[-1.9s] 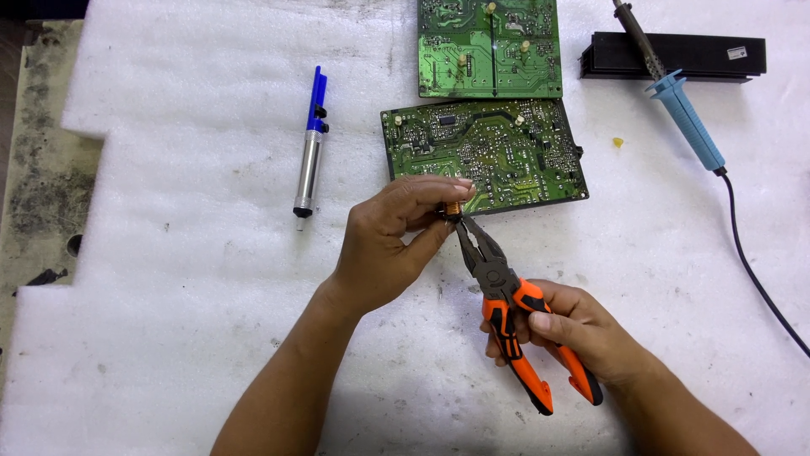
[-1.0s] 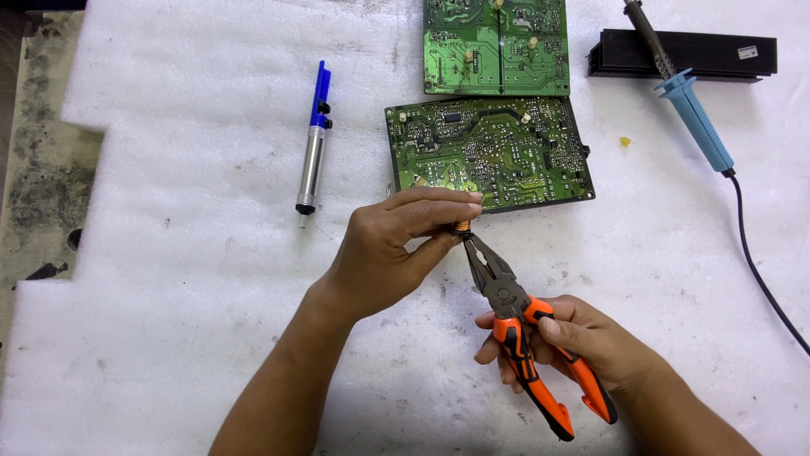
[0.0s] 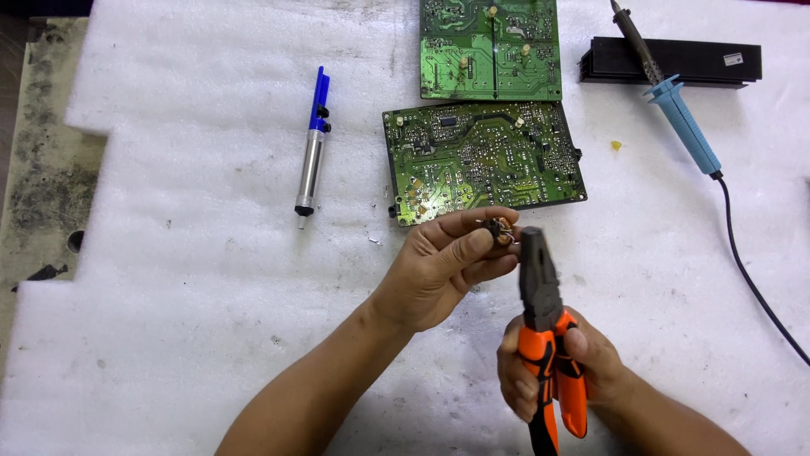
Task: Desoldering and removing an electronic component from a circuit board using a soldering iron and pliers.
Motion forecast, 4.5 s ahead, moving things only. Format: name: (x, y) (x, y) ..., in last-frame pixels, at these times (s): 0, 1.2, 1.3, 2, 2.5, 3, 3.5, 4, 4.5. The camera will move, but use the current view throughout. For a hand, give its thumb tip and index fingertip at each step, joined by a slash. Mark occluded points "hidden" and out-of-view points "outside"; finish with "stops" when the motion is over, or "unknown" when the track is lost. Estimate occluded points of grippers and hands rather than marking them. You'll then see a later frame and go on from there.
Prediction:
orange and black pliers: (545, 327) (531, 215) (524, 212) (497, 223) (496, 224) (505, 232) (497, 230) (495, 247) (511, 237)
copper wire coil inductor: (501, 232) (432, 171) (432, 169) (401, 152) (401, 156) (406, 163) (402, 163) (394, 205) (440, 188)
small black plastic base: (492, 229) (435, 183) (436, 181) (410, 155) (412, 162) (417, 169) (412, 170) (409, 207) (435, 179)
left hand: (485, 238)/(511, 216) (446, 202)/(428, 171) (441, 200)/(424, 169) (405, 173)/(406, 135) (412, 180)/(407, 141) (416, 186)/(415, 148) (412, 186)/(410, 144) (412, 230)/(415, 178) (430, 194)/(447, 167)
right hand: (571, 331)/(510, 352) (539, 251)/(517, 235) (532, 249)/(513, 243) (506, 256)/(491, 222) (505, 260)/(506, 230) (513, 267)/(513, 264) (497, 264)/(509, 242) (485, 280)/(486, 275) (495, 269)/(501, 270)

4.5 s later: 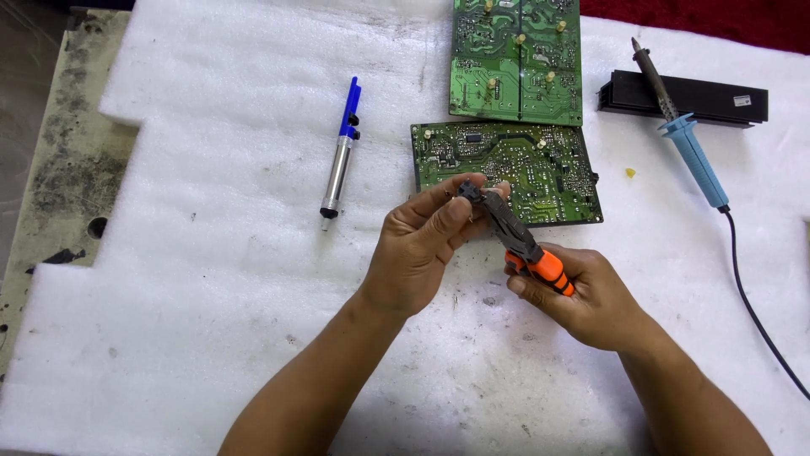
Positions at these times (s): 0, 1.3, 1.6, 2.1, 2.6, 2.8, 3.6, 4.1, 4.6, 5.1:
orange and black pliers: (529, 253) (526, 231) (521, 238) (502, 263) (499, 265) (498, 265) (494, 274) (492, 260) (479, 319) (487, 313)
copper wire coil inductor: (472, 200) (424, 172) (427, 166) (436, 170) (441, 177) (441, 178) (429, 191) (437, 176) (410, 158) (501, 239)
small black plastic base: (468, 191) (436, 169) (435, 170) (443, 176) (448, 183) (448, 184) (441, 200) (449, 176) (421, 161) (514, 249)
left hand: (463, 205)/(480, 181) (440, 186)/(429, 145) (418, 167)/(429, 143) (430, 174)/(434, 159) (436, 179)/(438, 167) (436, 178)/(439, 166) (435, 202)/(441, 187) (426, 172)/(446, 162) (403, 158)/(414, 147) (513, 245)/(511, 231)
right hand: (512, 283)/(516, 285) (526, 265)/(517, 265) (536, 265)/(516, 282) (524, 290)/(502, 307) (523, 292)/(500, 310) (522, 292)/(502, 312) (503, 297)/(479, 297) (490, 284)/(480, 283) (496, 333)/(522, 342) (516, 266)/(521, 239)

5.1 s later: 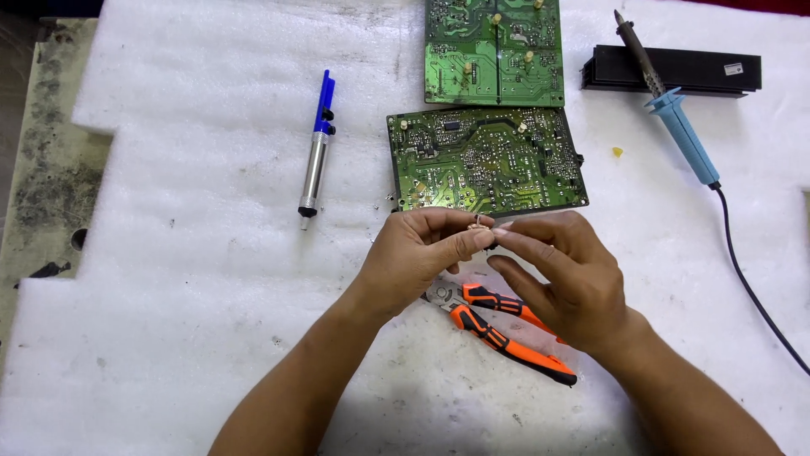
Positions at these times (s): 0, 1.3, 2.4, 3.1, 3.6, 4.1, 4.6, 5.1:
orange and black pliers: (467, 304) (467, 304) (467, 304) (470, 303) (481, 262) (470, 269) (486, 270) (476, 280)
copper wire coil inductor: (478, 229) (472, 223) (487, 231) (382, 169) (384, 167) (407, 190) (413, 182) (408, 192)
small black plastic base: (492, 239) (492, 227) (504, 231) (397, 159) (403, 158) (422, 178) (433, 190) (423, 206)
left hand: (489, 236)/(490, 221) (477, 217)/(473, 216) (485, 216)/(487, 220) (367, 150)/(374, 159) (375, 153)/(377, 159) (396, 165)/(399, 173) (405, 170)/(418, 165) (404, 169)/(418, 183)
right hand: (496, 256)/(497, 229) (500, 241)/(504, 203) (506, 233)/(513, 225) (480, 343)/(492, 316) (516, 278)/(501, 288) (495, 290)/(480, 294) (522, 299)/(456, 268) (501, 306)/(496, 330)

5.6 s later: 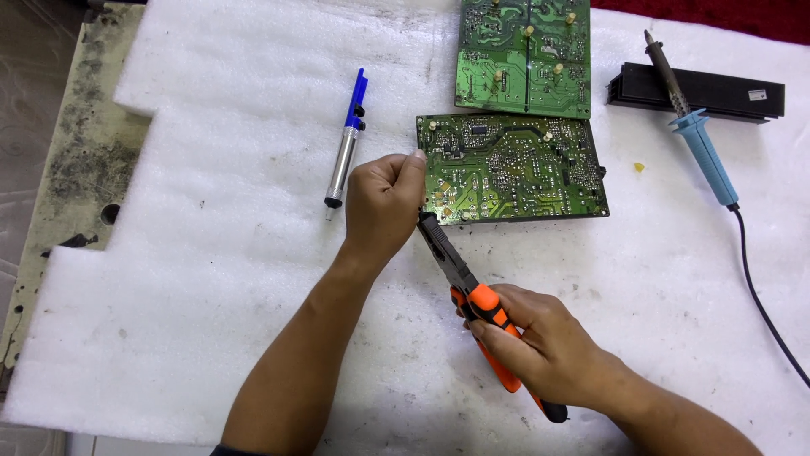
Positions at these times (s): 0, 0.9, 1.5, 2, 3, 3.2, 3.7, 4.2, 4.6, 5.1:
orange and black pliers: (472, 295) (495, 289) (538, 255) (527, 249) (521, 248) (520, 247) (520, 248) (544, 235) (584, 223) (589, 207)
copper wire coil inductor: (432, 186) (422, 180) (431, 175) (454, 175) (485, 196) (489, 198) (471, 196) (493, 213) (532, 257) (492, 212)
small black plastic base: (427, 218) (447, 286) (461, 332) stops
left hand: (421, 156)/(407, 206) (414, 163)/(441, 193) (431, 179)/(448, 158) (450, 180)/(457, 167) (487, 202)/(484, 188) (491, 208)/(484, 192) (468, 187)/(472, 179) (487, 206)/(483, 201) (532, 273)/(527, 247) (498, 223)/(501, 204)
right hand: (481, 327)/(470, 324) (510, 313)/(513, 331) (572, 263)/(583, 297) (550, 296)/(497, 257) (529, 300)/(505, 292) (530, 300)/(512, 298) (530, 299)/(499, 287) (522, 279)/(507, 262) (543, 249)/(548, 250) (569, 236)/(600, 240)

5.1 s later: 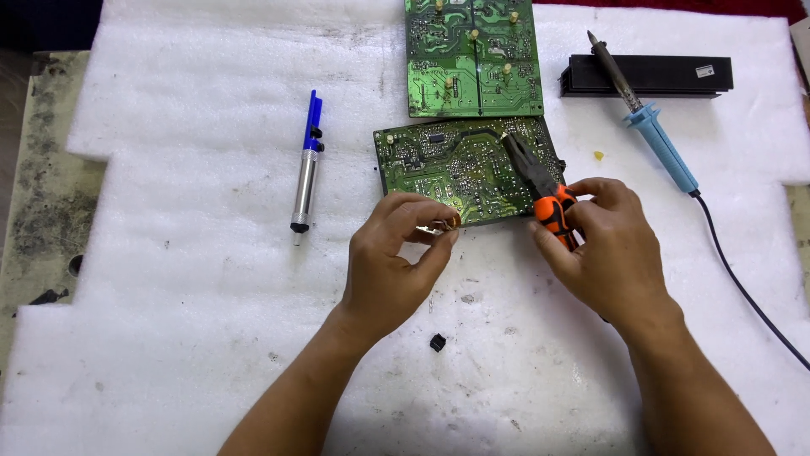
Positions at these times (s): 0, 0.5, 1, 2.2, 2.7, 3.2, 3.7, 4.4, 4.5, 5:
orange and black pliers: (549, 203) (549, 207) (552, 204) (538, 205) (495, 235) (487, 243) (488, 243) (484, 256) (487, 260) (492, 255)
copper wire coil inductor: (447, 223) (477, 231) (487, 242) (426, 194) (442, 202) (443, 202) (448, 208) (437, 229) (439, 236) (445, 230)
left hand: (455, 233)/(453, 214) (475, 248)/(470, 221) (479, 247)/(486, 213) (423, 203)/(421, 185) (444, 215)/(434, 193) (449, 218)/(437, 195) (454, 224)/(440, 199) (512, 286)/(499, 219) (518, 298)/(503, 221) (530, 298)/(513, 240)
right hand: (534, 233)/(565, 233) (520, 234)/(538, 226) (504, 248)/(504, 241) (557, 247)/(564, 247) (530, 272)/(499, 246) (517, 281)/(499, 281) (515, 283)/(505, 286) (477, 306)/(496, 234) (480, 299)/(492, 249) (497, 294)/(484, 241)

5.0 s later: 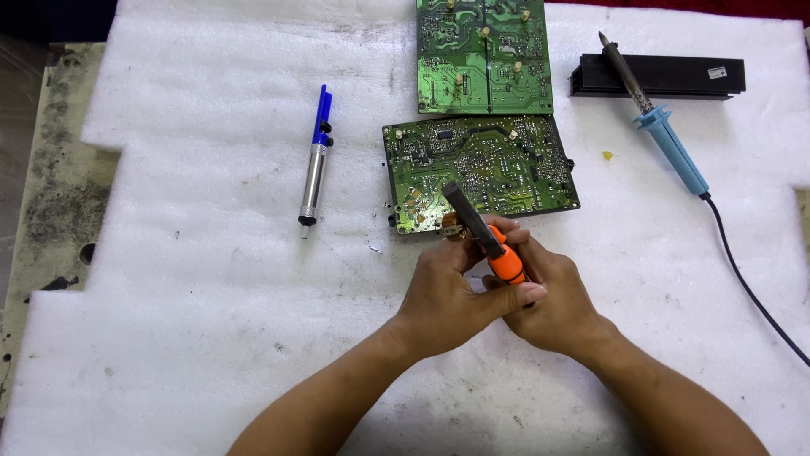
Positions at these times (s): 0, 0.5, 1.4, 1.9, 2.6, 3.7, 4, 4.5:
orange and black pliers: (497, 252) (495, 238) (489, 247) (492, 248) (518, 218) (501, 235) (534, 218) (511, 221)
copper wire coil inductor: (452, 225) (453, 215) (437, 216) (447, 218) (433, 220) (440, 194) (452, 211) (445, 200)
left hand: (536, 295)/(519, 237) (467, 234)/(440, 201) (448, 227)/(435, 209) (450, 227)/(460, 221) (418, 214)/(454, 227) (438, 207)/(451, 178) (457, 229)/(455, 179) (451, 217)/(448, 185)
right hand: (502, 292)/(489, 238) (489, 278)/(495, 266) (493, 283)/(490, 256) (493, 284)/(486, 262) (495, 277)/(489, 277) (507, 315)/(463, 244) (520, 279)/(498, 244) (511, 268)/(546, 200)

